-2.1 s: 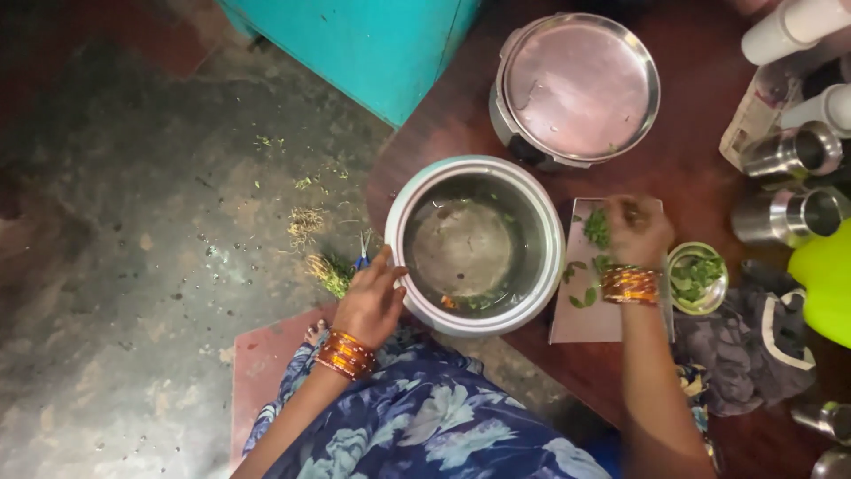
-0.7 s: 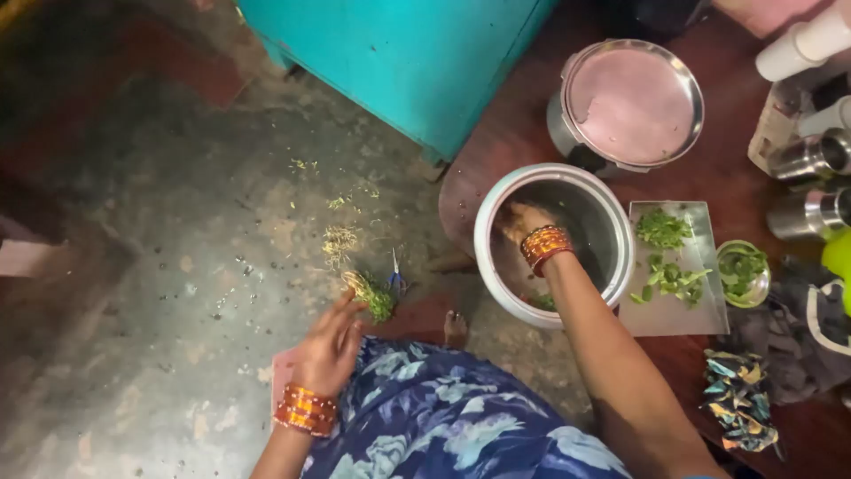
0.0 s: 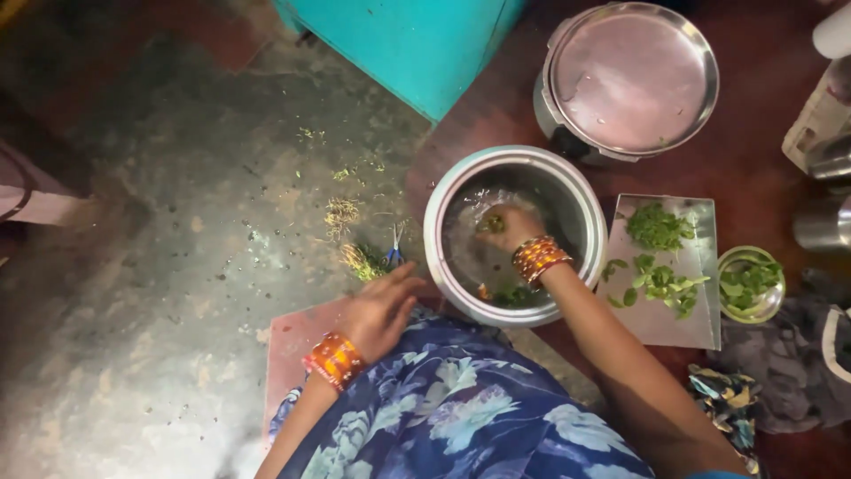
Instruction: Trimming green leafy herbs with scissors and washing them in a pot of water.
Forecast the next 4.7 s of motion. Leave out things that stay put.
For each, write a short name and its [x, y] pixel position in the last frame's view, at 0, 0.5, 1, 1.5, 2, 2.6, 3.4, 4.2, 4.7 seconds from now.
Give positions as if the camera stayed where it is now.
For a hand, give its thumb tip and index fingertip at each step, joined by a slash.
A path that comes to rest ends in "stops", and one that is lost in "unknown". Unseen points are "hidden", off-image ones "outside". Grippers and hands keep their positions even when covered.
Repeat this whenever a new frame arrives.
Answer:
bunch of broad green herb leaves: [661, 285] [661, 285] [661, 285] [661, 285] [661, 285] [652, 289] [615, 286] [600, 294] [600, 294]
small clump of chopped green herbs: [493, 222] [506, 233] [520, 247] [690, 242] [702, 255] hidden hidden hidden hidden
left hand: [409, 301]/[418, 282] [430, 297]/[439, 277] [429, 282]/[440, 264] [442, 283]/[456, 264] [440, 282]/[457, 263] [443, 283]/[458, 266] [442, 282]/[458, 264] [443, 286]/[456, 265] [437, 287]/[450, 263]
right hand: [481, 235]/[487, 216] [452, 220]/[448, 221] [510, 253]/[506, 247] [680, 241]/[679, 223] [694, 253]/[697, 239] [620, 292]/[616, 281] [629, 278]/[626, 262] [655, 262]/[660, 255] [566, 248]/[563, 240]

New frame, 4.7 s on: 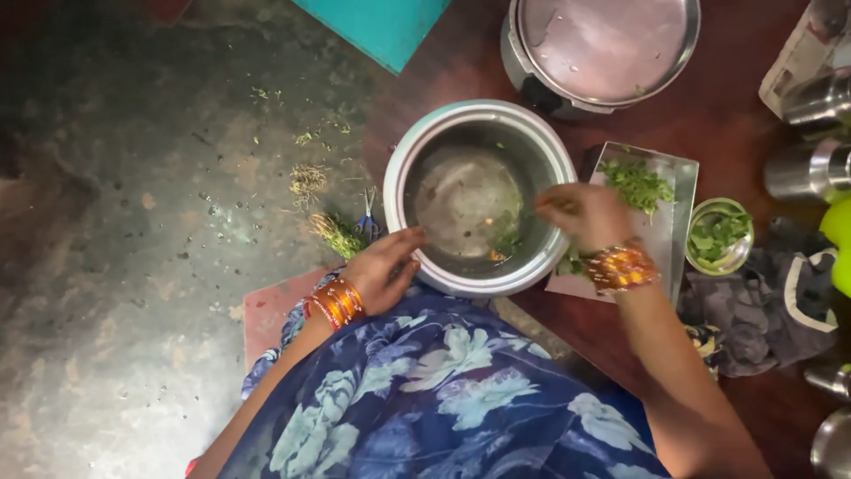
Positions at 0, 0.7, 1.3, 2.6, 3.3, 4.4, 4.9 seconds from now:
left hand: [413, 266]/[425, 241] [415, 268]/[426, 241] [410, 270]/[421, 244] [395, 277]/[399, 257] [390, 282]/[396, 260] [390, 278]/[397, 257] [389, 276]/[397, 253]
right hand: [544, 213]/[541, 204] [521, 245]/[509, 244] [663, 171]/[671, 163] [611, 183]/[617, 174] [514, 200]/[515, 196] [461, 223]/[463, 214] [441, 228]/[432, 223]

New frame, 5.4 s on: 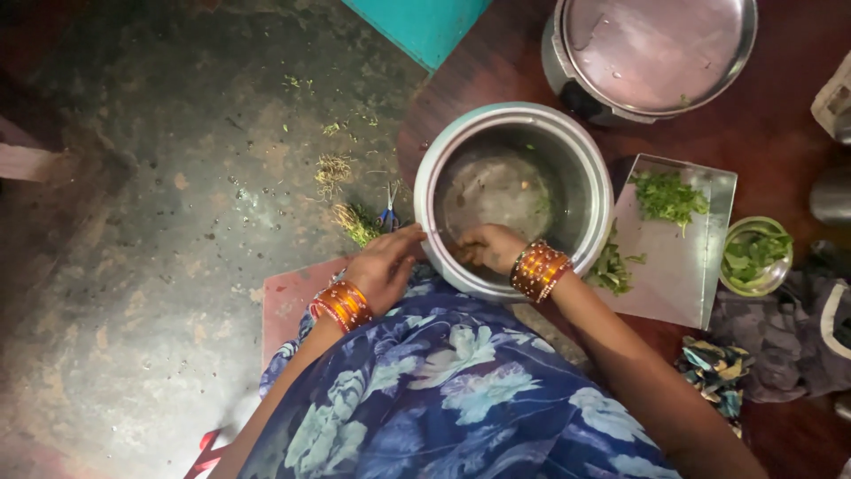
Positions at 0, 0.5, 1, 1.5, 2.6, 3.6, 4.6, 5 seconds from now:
left hand: [409, 261]/[423, 234] [411, 247]/[421, 223] [419, 242]/[426, 220] [408, 255]/[416, 225] [413, 257]/[423, 235] [420, 254]/[433, 233] [424, 248]/[435, 224] [423, 247]/[433, 222]
right hand: [472, 253]/[456, 247] [689, 201]/[690, 191] [719, 207]/[725, 198] [685, 126]/[702, 110] [611, 201]/[606, 188] [529, 264]/[519, 263] [726, 208]/[732, 198] [750, 191]/[768, 176]

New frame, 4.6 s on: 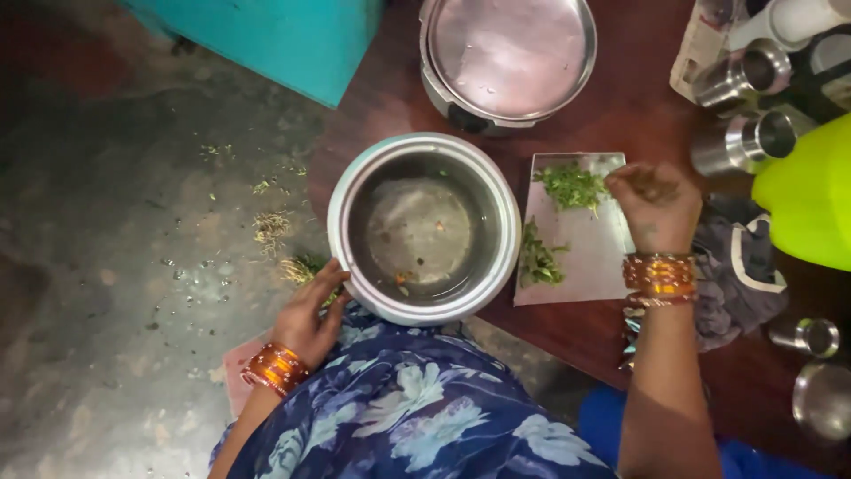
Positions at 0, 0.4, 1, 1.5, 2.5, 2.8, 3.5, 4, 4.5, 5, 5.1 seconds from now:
left hand: [338, 301]/[343, 274] [337, 300]/[341, 274] [336, 272]/[333, 238] [274, 314]/[267, 282] [271, 322]/[267, 293] [273, 320]/[270, 292] [286, 306]/[284, 279] [293, 297]/[294, 269] [293, 293]/[299, 266] [320, 263]/[337, 238] [331, 263]/[341, 237]
right hand: [597, 187]/[602, 175] [624, 161]/[633, 145] [446, 217]/[440, 210] [463, 265]/[449, 267] [426, 244]/[410, 251] [428, 264]/[408, 265] [410, 280]/[423, 281] [586, 164]/[602, 153] [534, 172]/[538, 160] [386, 218]/[376, 211] [383, 223]/[372, 212]

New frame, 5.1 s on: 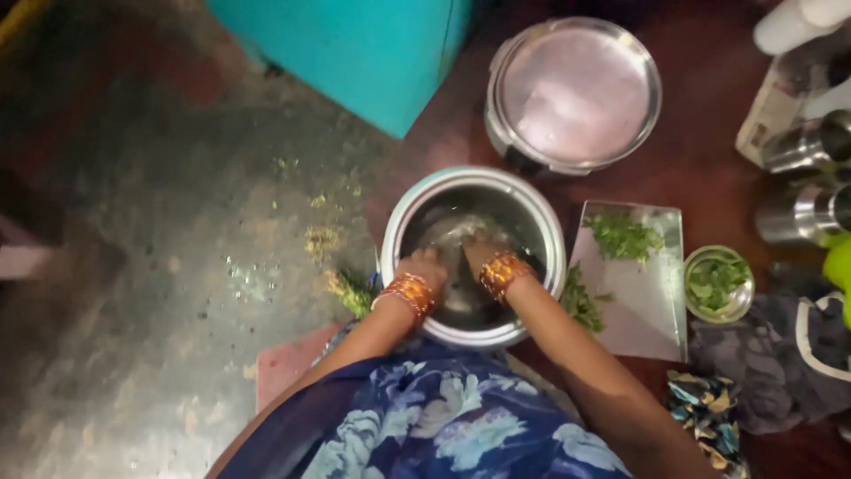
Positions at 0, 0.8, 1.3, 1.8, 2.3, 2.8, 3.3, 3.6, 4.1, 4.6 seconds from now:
round steel plate: [578, 93] [578, 93] [618, 162] [422, 217] [446, 240] [459, 253] [494, 255] [480, 250] [490, 260] [485, 245]
left hand: [438, 278]/[449, 256] [463, 271]/[465, 271] [479, 240]/[478, 232] [365, 228]/[361, 216] [407, 244]/[393, 233] [420, 250]/[406, 238] [444, 261]/[428, 250] [423, 248]/[409, 235] [433, 252]/[429, 240] [434, 237]/[427, 221]
right hand: [478, 250]/[468, 238] [615, 163]/[609, 197] [644, 232]/[627, 245] [519, 262]/[502, 262] [463, 257]/[465, 230] [499, 256]/[489, 246] [441, 255]/[467, 213] [504, 282]/[523, 265] [511, 226]/[502, 211] [462, 299]/[458, 283]

